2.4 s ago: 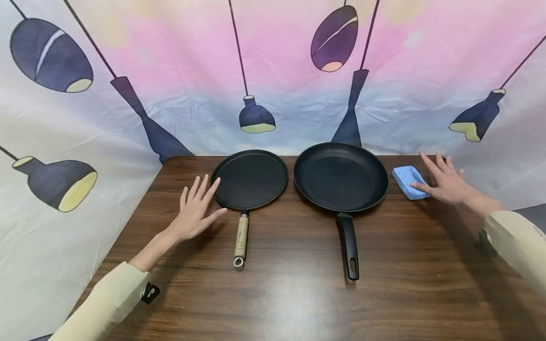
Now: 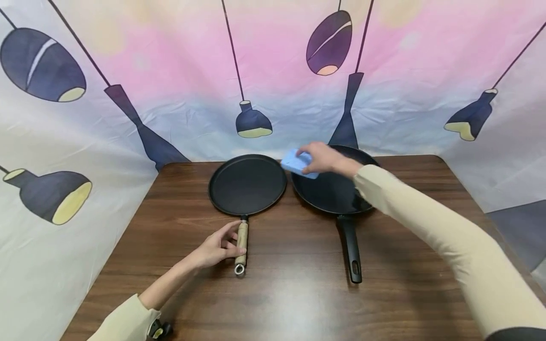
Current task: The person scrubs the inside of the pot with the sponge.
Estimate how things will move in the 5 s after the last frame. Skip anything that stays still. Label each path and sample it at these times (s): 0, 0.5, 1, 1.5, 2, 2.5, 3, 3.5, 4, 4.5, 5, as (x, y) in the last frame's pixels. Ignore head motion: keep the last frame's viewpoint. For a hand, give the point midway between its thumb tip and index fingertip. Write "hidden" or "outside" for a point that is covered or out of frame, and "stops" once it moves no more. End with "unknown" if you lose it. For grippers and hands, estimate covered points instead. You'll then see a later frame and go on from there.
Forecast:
blue sponge: (299, 164) (258, 178) (260, 179) (261, 184) (253, 193) (229, 197) (222, 187) (234, 200) (259, 191) (261, 170) (247, 166)
right hand: (291, 163) (250, 178) (252, 181) (252, 188) (242, 197) (219, 200) (211, 189) (226, 204) (253, 194) (254, 172) (237, 168)

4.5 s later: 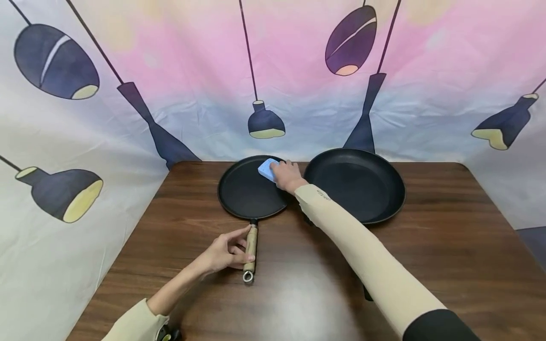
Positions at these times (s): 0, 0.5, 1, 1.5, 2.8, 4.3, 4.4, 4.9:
blue sponge: (272, 171) (259, 168) (245, 175) (237, 193) (253, 203) (275, 181) (275, 185) (259, 201)
right hand: (265, 174) (248, 169) (237, 177) (233, 198) (245, 209) (268, 185) (268, 189) (253, 207)

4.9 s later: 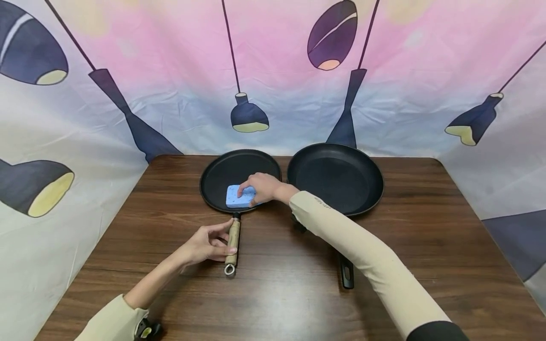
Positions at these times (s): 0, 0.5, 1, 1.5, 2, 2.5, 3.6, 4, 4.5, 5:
blue sponge: (242, 196) (230, 197) (221, 178) (237, 164) (232, 184) (233, 197) (248, 163) (245, 182) (240, 198) (254, 168)
right hand: (236, 202) (222, 204) (215, 183) (229, 168) (227, 188) (229, 202) (240, 167) (240, 187) (237, 204) (249, 171)

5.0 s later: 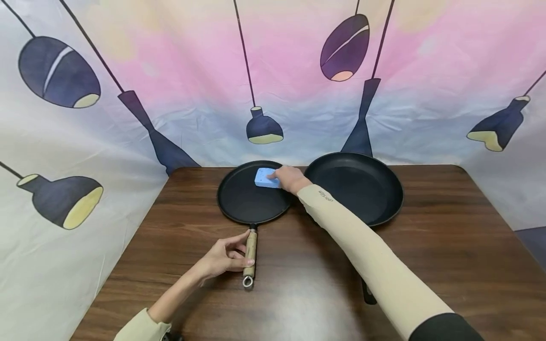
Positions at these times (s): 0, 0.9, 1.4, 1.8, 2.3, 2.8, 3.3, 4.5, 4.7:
blue sponge: (269, 178) (266, 197) (258, 193) (321, 165) (330, 176) (348, 159) (382, 165) (356, 215) (333, 209)
left hand: (245, 247) (245, 245) (245, 245) (259, 235) (340, 257) (363, 257) stops
right hand: (265, 181) (260, 204) (252, 197) (314, 168) (321, 177) (343, 164) (378, 168) (346, 219) (324, 212)

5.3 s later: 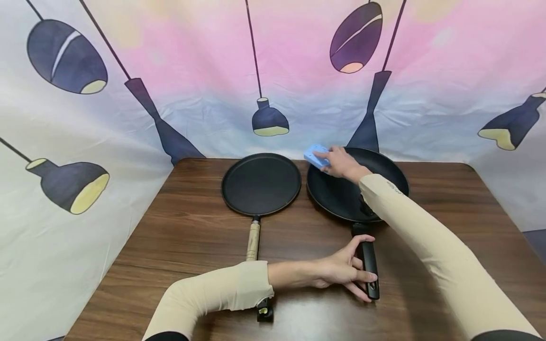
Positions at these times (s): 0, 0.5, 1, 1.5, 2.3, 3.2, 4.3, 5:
blue sponge: (318, 158) (344, 156) (354, 168) (329, 184) (374, 190) (329, 170) hidden (323, 185)
right hand: (310, 160) (336, 158) (342, 168) (318, 185) (366, 196) (327, 173) unknown

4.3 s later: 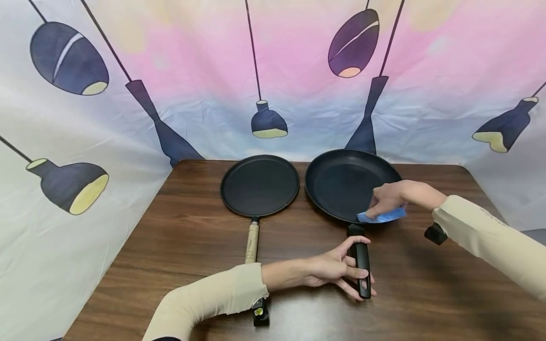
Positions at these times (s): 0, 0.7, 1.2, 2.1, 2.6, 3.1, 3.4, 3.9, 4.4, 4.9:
blue sponge: hidden (321, 187) (331, 169) (362, 160) (364, 169) (359, 183) (362, 201) (360, 197) (362, 176) (368, 199)

